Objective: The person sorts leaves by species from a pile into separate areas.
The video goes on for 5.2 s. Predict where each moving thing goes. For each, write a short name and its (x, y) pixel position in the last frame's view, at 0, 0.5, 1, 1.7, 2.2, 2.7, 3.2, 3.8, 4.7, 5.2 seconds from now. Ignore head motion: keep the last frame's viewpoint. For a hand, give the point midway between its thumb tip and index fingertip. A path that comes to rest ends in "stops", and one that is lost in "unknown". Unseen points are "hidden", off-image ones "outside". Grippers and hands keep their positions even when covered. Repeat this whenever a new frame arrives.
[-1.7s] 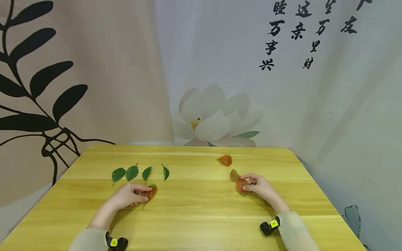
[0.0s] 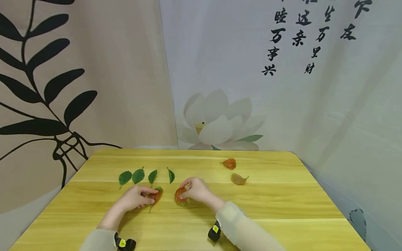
broad red-green leaf: (181, 196) (173, 199) (173, 199) (170, 198) stops
orange-brown leaf with pale underside: (238, 179) (238, 179) (238, 179) (238, 179) (238, 179) (240, 179) (241, 179) (242, 179) (242, 175) (246, 176)
left hand: (154, 196) (154, 196) (154, 195) (152, 193) (148, 186) (171, 170) (200, 162) (227, 156) (232, 162) (229, 164)
right hand: (176, 193) (167, 196) (167, 198) (163, 195) (199, 178) (229, 178) (235, 184) (235, 185) (239, 177) (242, 169)

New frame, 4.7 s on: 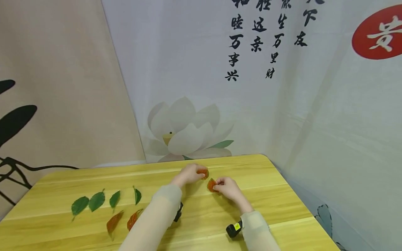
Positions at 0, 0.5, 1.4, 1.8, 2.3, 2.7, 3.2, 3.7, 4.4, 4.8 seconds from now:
small red-orange leaf: (203, 174) (203, 175) (200, 177) (198, 174) (190, 175) (181, 186) (167, 196) (159, 209) stops
left hand: (203, 172) (200, 174) (198, 175) (196, 172) (188, 172) (179, 183) (164, 195) (156, 206) (154, 210) (154, 211)
right hand: (210, 187) (213, 178) (213, 187) stops

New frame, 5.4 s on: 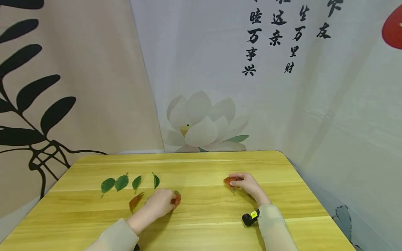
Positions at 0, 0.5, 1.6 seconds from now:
orange-brown leaf with pale underside: (229, 183) (223, 181) (193, 198)
right hand: (226, 179) (219, 178) (188, 197)

